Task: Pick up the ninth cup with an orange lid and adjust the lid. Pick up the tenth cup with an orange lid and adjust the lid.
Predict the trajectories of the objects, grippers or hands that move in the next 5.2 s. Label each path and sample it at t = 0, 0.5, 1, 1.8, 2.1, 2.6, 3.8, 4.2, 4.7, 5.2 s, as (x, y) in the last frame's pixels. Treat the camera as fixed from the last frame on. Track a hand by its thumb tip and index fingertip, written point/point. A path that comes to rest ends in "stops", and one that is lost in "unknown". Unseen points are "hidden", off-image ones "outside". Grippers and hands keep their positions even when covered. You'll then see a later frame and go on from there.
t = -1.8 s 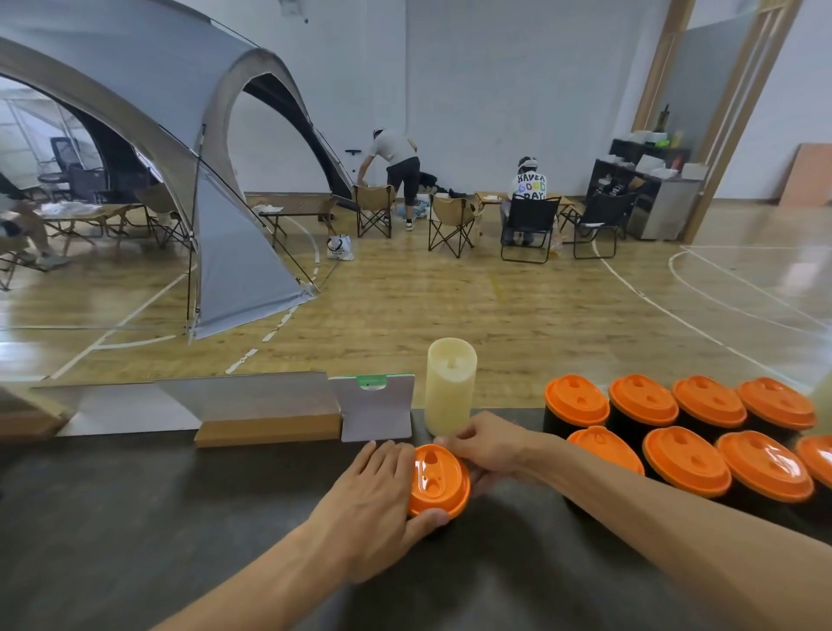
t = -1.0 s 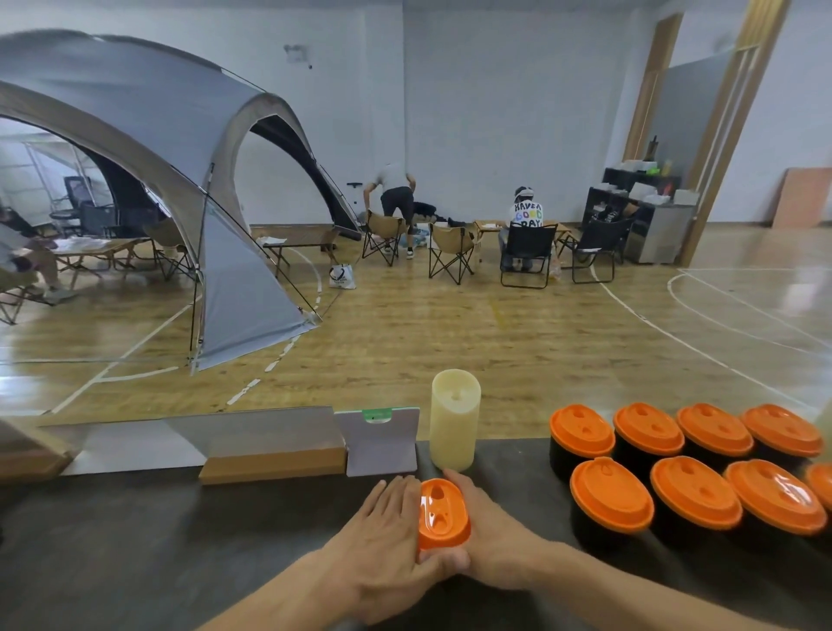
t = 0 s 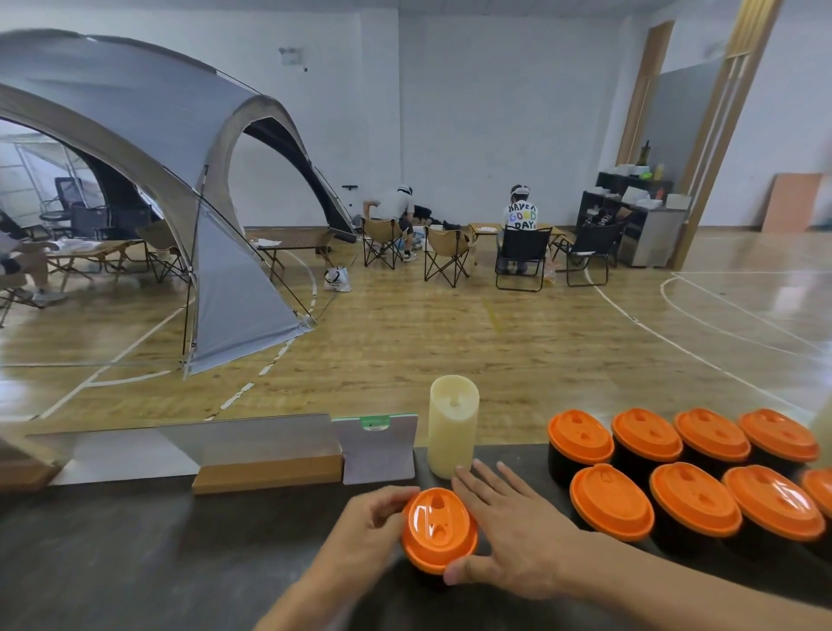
black cup with orange lid: (438, 533) (437, 535) (435, 530) outside outside outside stops
black cup with orange lid: hidden hidden hidden hidden hidden hidden outside outside (221, 568) (420, 586)
left hand: (411, 508)/(425, 492) (442, 476)/(429, 489) (445, 585)/(423, 481) outside outside outside outside outside outside/(239, 505) outside/(439, 528)
right hand: (439, 572)/(446, 468) (441, 570)/(446, 468) (438, 573)/(447, 472) outside outside outside outside/(3, 516) (29, 565)/(41, 492) (240, 612)/(238, 498) outside/(426, 514)

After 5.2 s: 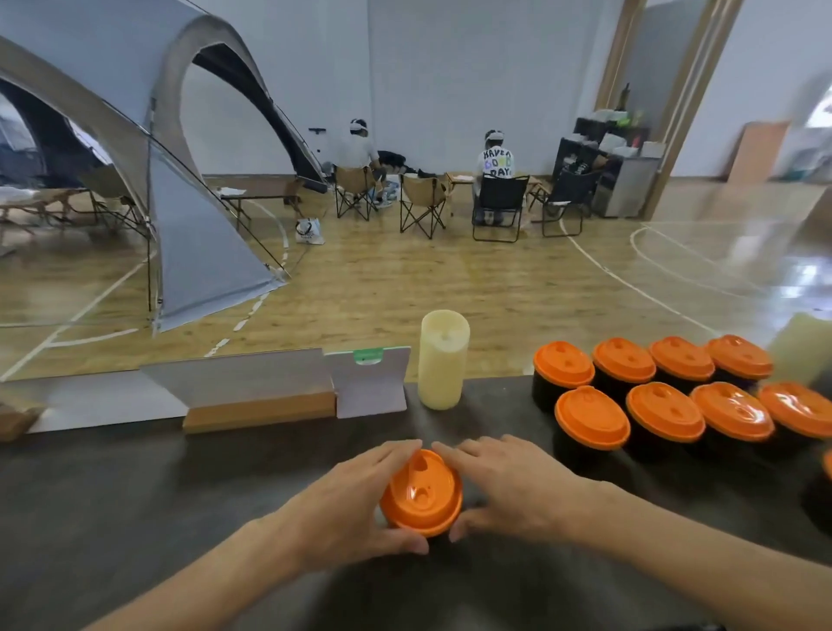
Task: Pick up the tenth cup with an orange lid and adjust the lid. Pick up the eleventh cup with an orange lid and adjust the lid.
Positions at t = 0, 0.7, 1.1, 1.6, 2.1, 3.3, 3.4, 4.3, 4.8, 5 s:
black cup with orange lid: (421, 496) (425, 494) (426, 495) (426, 492) (420, 498) (607, 537) (687, 535) (817, 487) hidden hidden
left hand: (431, 554)/(437, 445) (441, 539)/(427, 437) (440, 539)/(422, 437) (441, 518)/(415, 435) (389, 483)/(404, 444) (615, 600)/(568, 485) (691, 596)/(644, 484) (816, 536)/(723, 439) (565, 431)/(548, 410) (403, 427)/(394, 400)
right hand: (445, 535)/(423, 437) (417, 441)/(427, 457) (441, 515)/(424, 450) (419, 537)/(423, 429) (424, 535)/(426, 432) (622, 586)/(596, 497) (715, 589)/(666, 488) outside/(795, 432) (587, 444)/(562, 379) (396, 450)/(391, 391)

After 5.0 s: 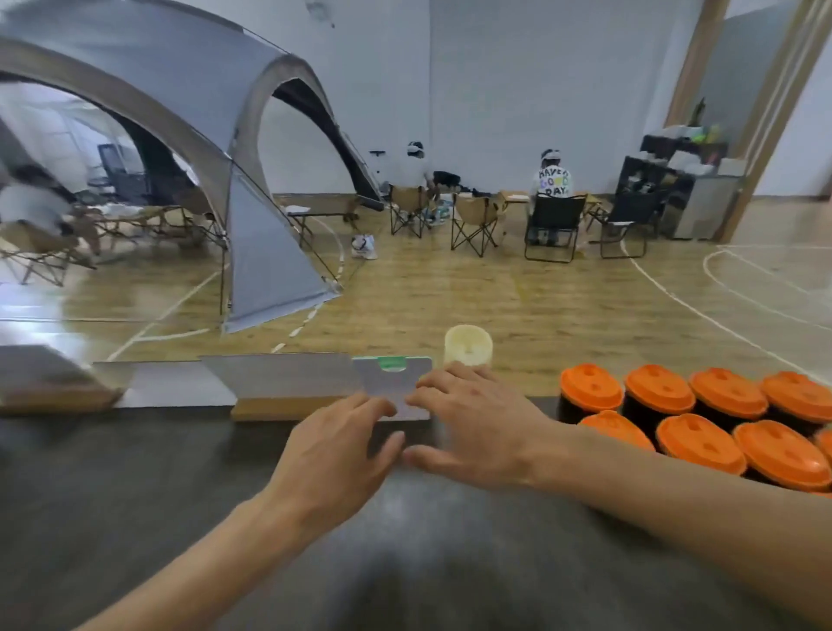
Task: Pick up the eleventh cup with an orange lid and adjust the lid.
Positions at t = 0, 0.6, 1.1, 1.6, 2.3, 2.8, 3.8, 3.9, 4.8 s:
black cup with orange lid: hidden outside outside outside (388, 443) (440, 459) stops
left hand: (407, 429)/(403, 404) outside outside outside (404, 483)/(397, 419) (445, 498)/(442, 423) (446, 497)/(437, 419) (445, 499)/(438, 422) (454, 489)/(433, 421)
right hand: (395, 448)/(400, 396) outside/(35, 450) outside (4, 476)/(10, 452) (405, 474)/(414, 410) (454, 495)/(442, 414) (450, 426)/(456, 436) (466, 445)/(453, 435) (437, 494)/(460, 410)

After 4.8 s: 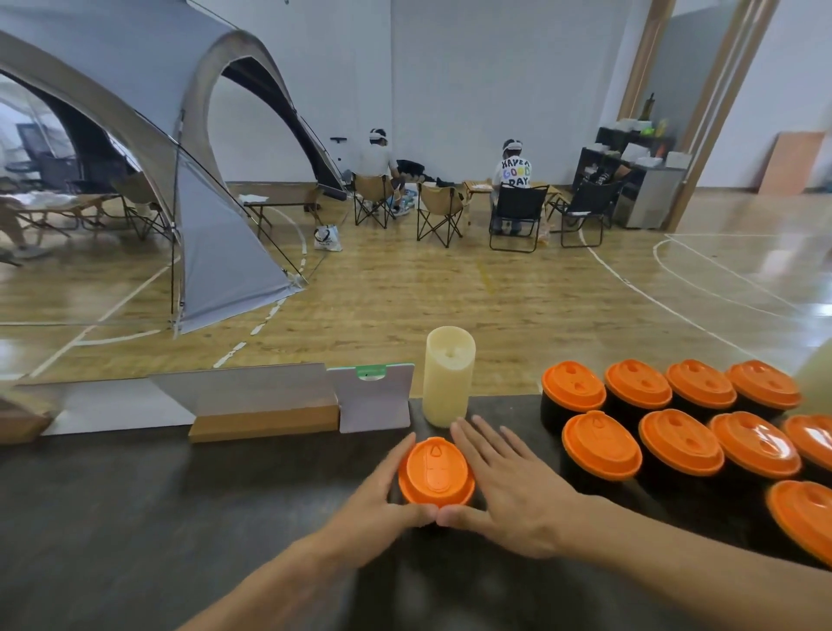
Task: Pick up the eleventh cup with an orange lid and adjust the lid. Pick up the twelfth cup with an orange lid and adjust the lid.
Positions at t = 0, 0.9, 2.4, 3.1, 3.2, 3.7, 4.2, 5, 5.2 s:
black cup with orange lid: (435, 477) (437, 479) (738, 529) stops
black cup with orange lid: outside outside outside outside outside outside outside (107, 481) (297, 477)
left hand: (449, 507)/(420, 432) (440, 429)/(416, 446) (747, 581)/(689, 484) (574, 544)/(543, 520) (472, 514)/(448, 503) outside outside (106, 534)/(104, 446) (303, 526)/(287, 434)
right hand: (432, 515)/(449, 418) (437, 522)/(445, 420) (764, 574)/(723, 483) (621, 511)/(579, 425) (499, 502)/(478, 428) outside outside (89, 525)/(145, 425) (317, 510)/(321, 431)

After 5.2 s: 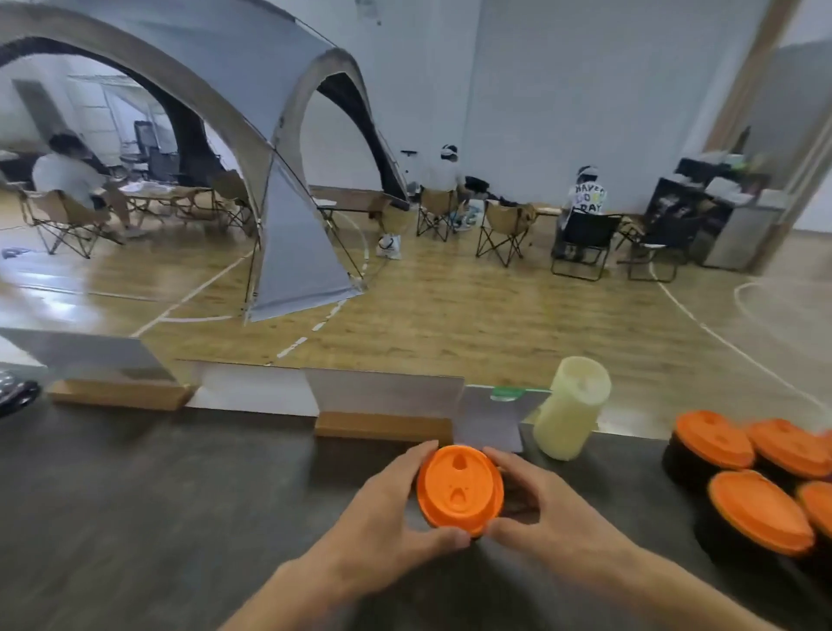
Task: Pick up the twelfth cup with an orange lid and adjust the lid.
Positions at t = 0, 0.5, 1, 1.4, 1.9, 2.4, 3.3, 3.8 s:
black cup with orange lid: (459, 492) (646, 536) (647, 531) (646, 528) (645, 527) (654, 529) (638, 527) outside
left hand: (478, 545)/(453, 448) (646, 585)/(606, 486) (660, 576)/(611, 483) (652, 574)/(609, 486) (630, 584)/(599, 465) (642, 561)/(600, 476) (593, 468)/(587, 486) outside/(732, 549)
right hand: (477, 530)/(472, 449) (637, 528)/(621, 491) (608, 473)/(613, 495) (641, 544)/(618, 484) (610, 565)/(604, 480) (616, 578)/(637, 461) (616, 576)/(613, 467) outside/(736, 538)

